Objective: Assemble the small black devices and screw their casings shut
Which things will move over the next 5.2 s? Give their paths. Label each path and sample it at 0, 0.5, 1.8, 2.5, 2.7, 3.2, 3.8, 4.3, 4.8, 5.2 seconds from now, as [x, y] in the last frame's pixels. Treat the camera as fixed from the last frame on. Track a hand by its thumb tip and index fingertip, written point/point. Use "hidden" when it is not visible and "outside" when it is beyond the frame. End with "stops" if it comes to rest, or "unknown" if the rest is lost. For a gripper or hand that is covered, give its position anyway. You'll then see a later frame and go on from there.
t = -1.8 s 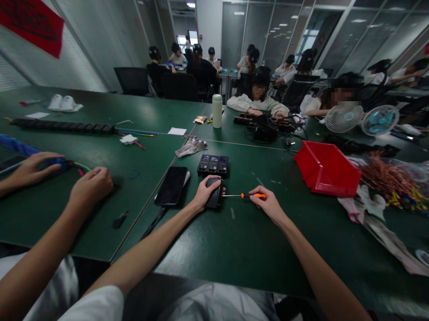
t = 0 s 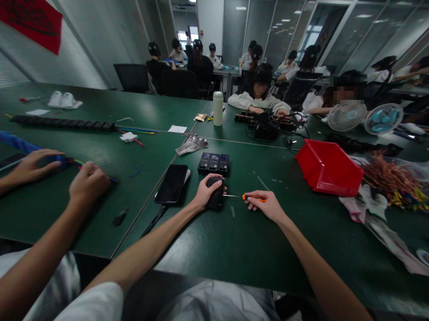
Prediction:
right hand: [250, 198]/[245, 195] [254, 193]/[247, 193] [256, 190]/[250, 191] [252, 196]/[252, 193] stops

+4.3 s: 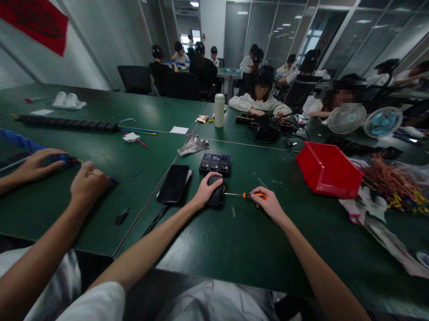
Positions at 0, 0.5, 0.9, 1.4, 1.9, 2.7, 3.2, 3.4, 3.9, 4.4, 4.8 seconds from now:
orange and black screwdriver: [251, 195] [251, 195] [251, 195] [267, 186] [253, 189] [252, 192] stops
left hand: [223, 181]/[222, 176] [223, 181]/[222, 176] [222, 181]/[222, 176] [223, 180]/[221, 177] [223, 181]/[222, 177] [224, 182]/[224, 177] [228, 188]/[226, 178] stops
right hand: [253, 195]/[251, 195] [253, 195]/[252, 196] [252, 194]/[252, 195] [268, 186]/[269, 188] [257, 191]/[256, 188] [256, 192]/[254, 191] [258, 190]/[256, 192] [259, 188]/[257, 192] [259, 188]/[259, 195] stops

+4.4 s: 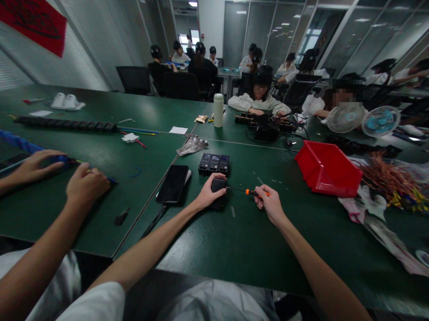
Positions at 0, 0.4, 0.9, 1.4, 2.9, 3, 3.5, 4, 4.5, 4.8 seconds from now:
small black device: [218, 193] [218, 194] [218, 194] [218, 194] [219, 194] [219, 196] [222, 204] [209, 205] [193, 161] [191, 155]
left hand: [227, 190]/[225, 177] [227, 190]/[225, 180] [228, 189]/[224, 180] [228, 190]/[224, 179] [229, 190]/[224, 178] [230, 192]/[225, 178] [225, 203]/[233, 187] [212, 197]/[218, 180] [196, 157]/[200, 144] [193, 156]/[201, 148]

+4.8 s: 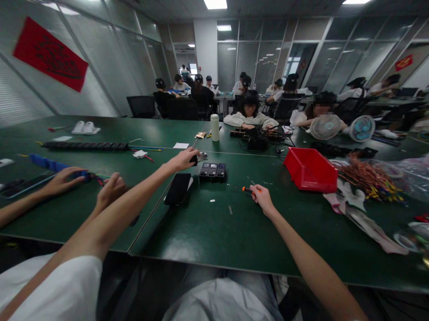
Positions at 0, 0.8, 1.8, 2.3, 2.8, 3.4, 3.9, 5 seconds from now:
orange and black screwdriver: [247, 190] [248, 189] [252, 185] [256, 183] [256, 183] [266, 180] [270, 179] [270, 179]
small black device: [193, 160] [197, 169] stops
black casing shell: [212, 169] [212, 169] [213, 172] [220, 171] [219, 171] [238, 172] [243, 173] [218, 169]
black casing shell: [221, 170] [221, 170] [221, 172] [228, 170] [226, 171] [246, 171] [251, 173] [226, 170]
left hand: [195, 163]/[201, 156] [198, 179]/[207, 162] [221, 184]/[226, 164] [231, 180]/[231, 164] [228, 183]/[229, 166] [248, 182]/[249, 165] [255, 186]/[255, 168] [227, 181]/[229, 164]
right hand: [252, 186]/[252, 192] [251, 186]/[251, 192] [257, 183]/[257, 189] [262, 181]/[261, 187] [262, 181]/[261, 187] [273, 179]/[270, 184] [277, 178]/[274, 184] [278, 179]/[275, 184]

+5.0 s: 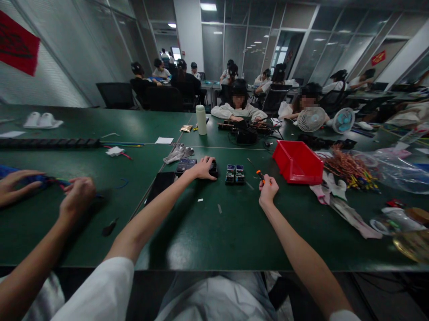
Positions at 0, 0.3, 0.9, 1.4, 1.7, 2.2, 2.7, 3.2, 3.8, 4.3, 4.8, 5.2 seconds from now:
open device body with circuit board: [231, 174] [231, 174] [232, 174] [234, 171] [234, 169] [223, 166] hidden hidden [226, 171] [223, 170] [221, 169] [217, 168]
open device body with circuit board: [240, 174] [240, 174] [241, 173] [241, 170] [240, 168] [231, 166] [233, 169] stops
flat black cover plate: hidden hidden hidden [234, 183] [234, 183] [234, 183] [234, 185] [235, 191] [242, 189] [247, 203] stops
flat black cover plate: hidden hidden hidden [242, 181] [242, 181] [242, 181] [242, 181] [242, 181] [250, 183] [257, 195] stops
left hand: [216, 179]/[216, 160] [230, 174]/[234, 162] [247, 183]/[247, 170] [247, 177]/[247, 163] [245, 175]/[244, 161] [235, 174]/[236, 160] [238, 175]/[236, 162] [240, 182]/[244, 167] [259, 213]/[257, 195] [240, 187]/[241, 170] [226, 178]/[226, 162] [220, 177]/[222, 161]

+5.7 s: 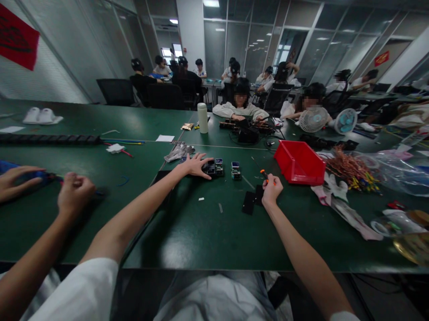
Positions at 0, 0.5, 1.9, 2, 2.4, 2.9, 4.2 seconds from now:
left hand: [210, 179]/[213, 158] [205, 177]/[203, 156] [227, 181]/[231, 160] [228, 181]/[231, 160] [237, 181]/[241, 161] [232, 179]/[236, 161] [239, 187]/[241, 188]

